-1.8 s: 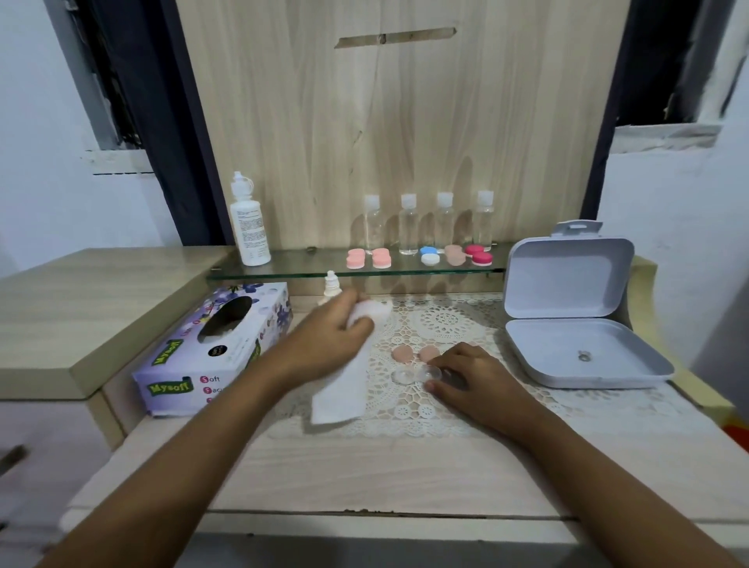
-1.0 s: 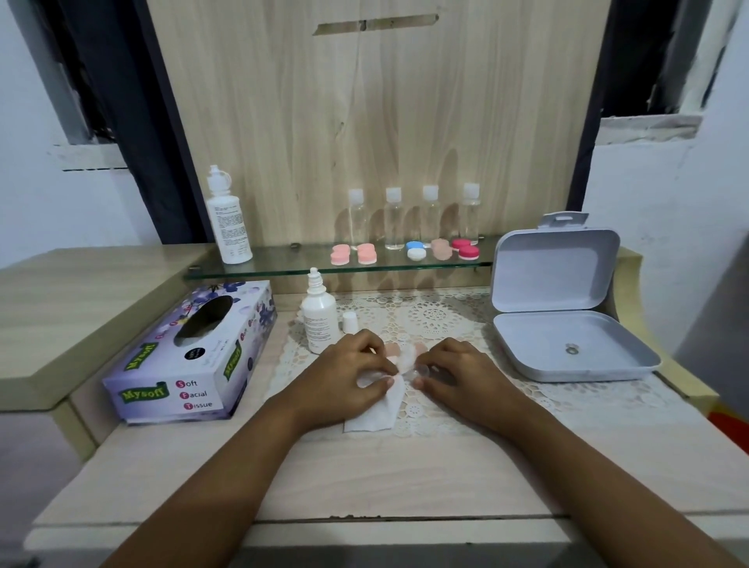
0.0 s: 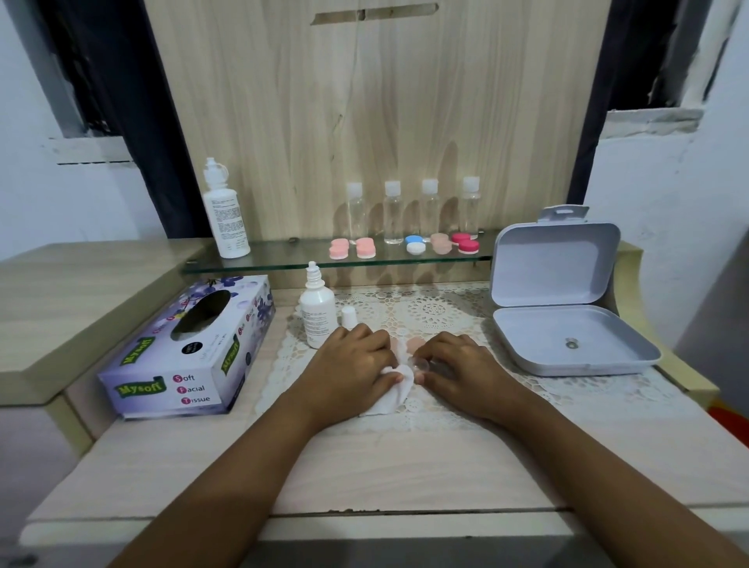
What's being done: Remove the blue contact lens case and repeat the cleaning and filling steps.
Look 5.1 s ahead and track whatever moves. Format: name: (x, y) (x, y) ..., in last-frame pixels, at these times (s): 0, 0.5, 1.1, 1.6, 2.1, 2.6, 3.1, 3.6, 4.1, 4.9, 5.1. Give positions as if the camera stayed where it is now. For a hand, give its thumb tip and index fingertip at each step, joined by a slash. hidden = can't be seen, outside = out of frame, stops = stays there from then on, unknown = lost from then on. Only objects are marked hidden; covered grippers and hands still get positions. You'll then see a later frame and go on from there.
white tissue: (396, 386) (395, 389) (394, 389) (397, 378) (404, 370) (410, 377) (464, 319) (418, 347) stops
clear contact lens case base: (417, 367) (416, 367) (415, 367) hidden hidden hidden (393, 365) stops
left hand: (401, 375)/(385, 376) (402, 372)/(394, 374) (403, 367)/(400, 360) (397, 353)/(395, 356) (391, 350)/(393, 341) (402, 348)/(406, 341) (395, 356)/(389, 335) (399, 361)/(398, 353) (405, 371)/(403, 355) stops
right hand: (414, 373)/(412, 362) (414, 372)/(412, 360) (414, 373)/(412, 360) (416, 368)/(410, 362) (438, 338)/(415, 337) (414, 348)/(412, 344) (470, 324)/(472, 326) (422, 363)/(420, 362) (428, 374)/(412, 371) stops

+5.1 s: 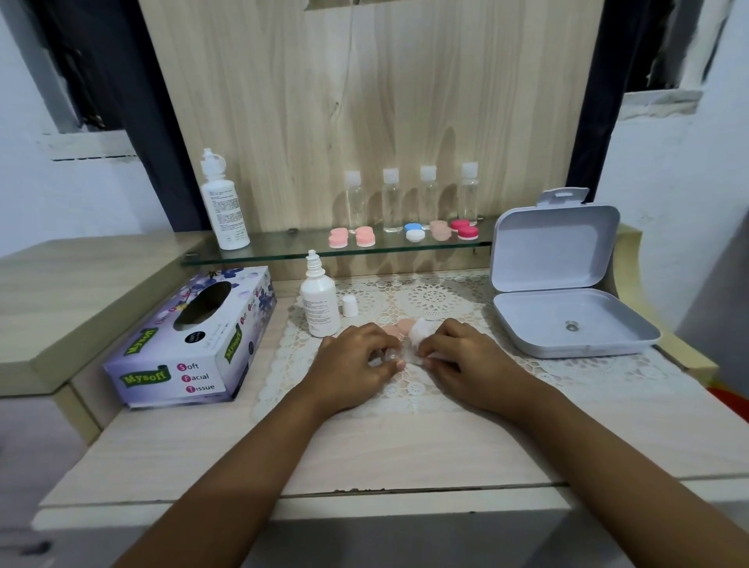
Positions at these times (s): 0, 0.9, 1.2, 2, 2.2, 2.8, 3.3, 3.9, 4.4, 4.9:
white tissue: (420, 334) (434, 335) (435, 340) (453, 323) (441, 322) (431, 350) (421, 346) (409, 335) stops
clear contact lens case base: (399, 354) (405, 350) (404, 344) (409, 336) (408, 339) (408, 341) (407, 342) (400, 343) stops
left hand: (405, 357)/(404, 345) (402, 346)/(405, 346) (396, 332)/(399, 331) (403, 350)/(403, 322) (402, 350)/(412, 321) (402, 354)/(402, 326) (403, 356)/(405, 326) (401, 360)/(404, 332) stops
right hand: (424, 361)/(417, 359) (422, 349)/(425, 340) (422, 341)/(424, 330) (443, 322)/(435, 312) (431, 339)/(423, 334) (432, 345)/(422, 341) (431, 348)/(413, 344) (413, 353)/(407, 349) (410, 356)/(403, 345) (406, 364)/(400, 349)

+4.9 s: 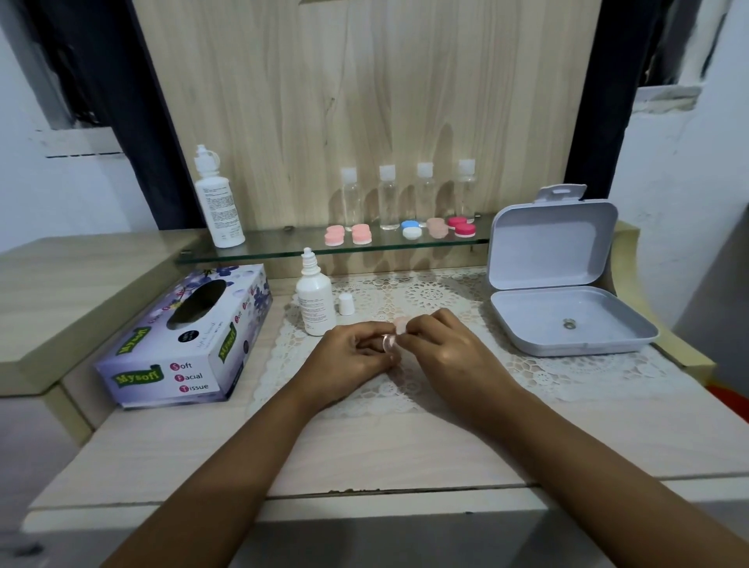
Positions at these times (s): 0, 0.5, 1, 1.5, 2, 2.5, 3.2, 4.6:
white tissue: (409, 338) (411, 340) (414, 334) (442, 331) (432, 350) (433, 353) (440, 346) (105, 447)
left hand: (399, 357)/(405, 332) (394, 353)/(398, 324) (392, 350)/(395, 322) (394, 350)/(398, 321) (398, 349)/(404, 326) (386, 348)/(394, 324) (385, 349)/(376, 315) outside/(45, 483)
right hand: (402, 363)/(397, 348) (426, 359)/(407, 343) (427, 354)/(413, 345) (450, 326)/(435, 315) (423, 344)/(416, 329) (431, 339)/(418, 334) (434, 351)/(434, 348) (92, 457)/(90, 426)

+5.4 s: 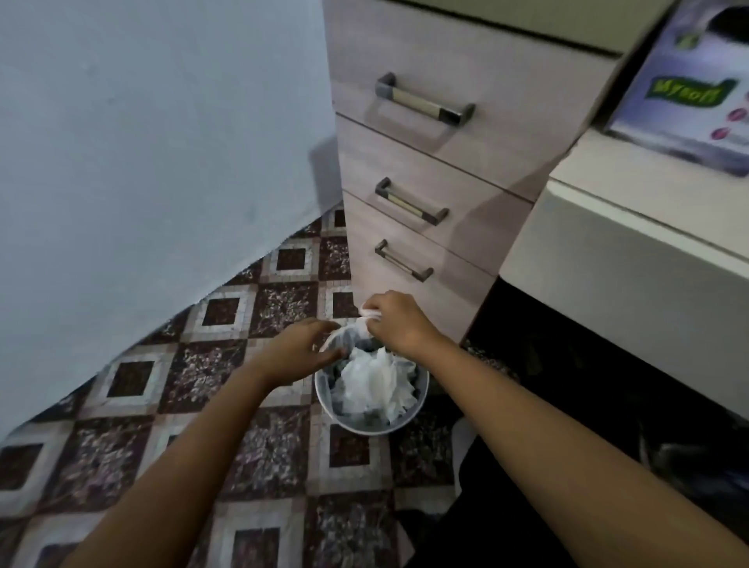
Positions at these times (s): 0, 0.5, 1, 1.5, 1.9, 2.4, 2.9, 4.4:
white tissue: (360, 328) (369, 378) (369, 378) (369, 378) (369, 378) hidden hidden hidden
left hand: (346, 347)/(341, 324) (344, 384)/(337, 362) (360, 293)/(352, 265) (487, 131)/(474, 66) outside outside outside outside
right hand: (370, 319)/(365, 306) (381, 343)/(375, 326) (384, 281)/(382, 253) (526, 89)/(520, 17) outside outside outside outside

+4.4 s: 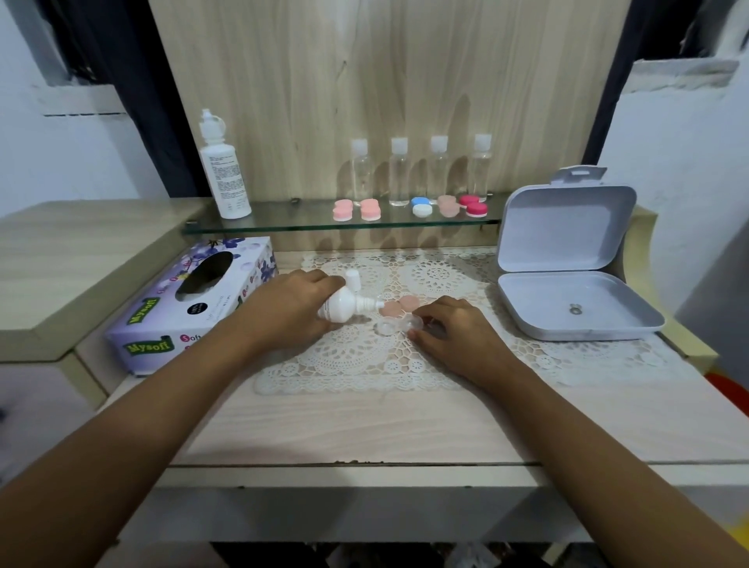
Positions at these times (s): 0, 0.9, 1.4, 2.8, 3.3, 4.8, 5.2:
small white solution bottle: (336, 305) (351, 304) (352, 304) (376, 302) (376, 303) (331, 268) (331, 269)
left hand: (348, 321)/(349, 276) (335, 323)/(349, 287) (328, 316)/(350, 282) (360, 313)/(375, 281) (358, 320)/(374, 283) (354, 269)/(322, 250) (352, 264)/(312, 235)

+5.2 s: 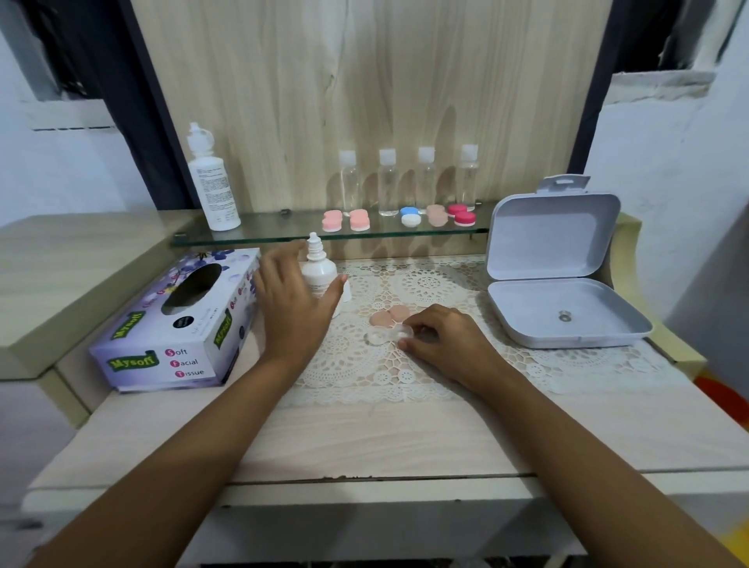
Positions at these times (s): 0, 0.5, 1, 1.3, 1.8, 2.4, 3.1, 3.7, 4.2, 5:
peach lens case cap: (380, 317) (385, 316) (378, 317) (377, 330) stops
peach lens case cap: (399, 313) (399, 313) (399, 313) (399, 313) (399, 313) (399, 313) (399, 313) (399, 313) (398, 313) (399, 331)
left hand: (341, 275)/(300, 246) (397, 314)/(383, 310) (384, 316)/(386, 308) (383, 331)/(388, 320) (386, 335)/(386, 325) (384, 333)/(385, 318) (381, 335)/(388, 313) (388, 336)/(385, 322) stops
right hand: (396, 338)/(399, 328) (398, 337)/(399, 325) (397, 337)/(399, 324) (397, 338)/(399, 323) (398, 337)/(400, 322) (398, 337)/(400, 323) (399, 335)/(401, 324) (399, 334)/(401, 327) (397, 305)/(405, 299) (397, 327)/(391, 314)

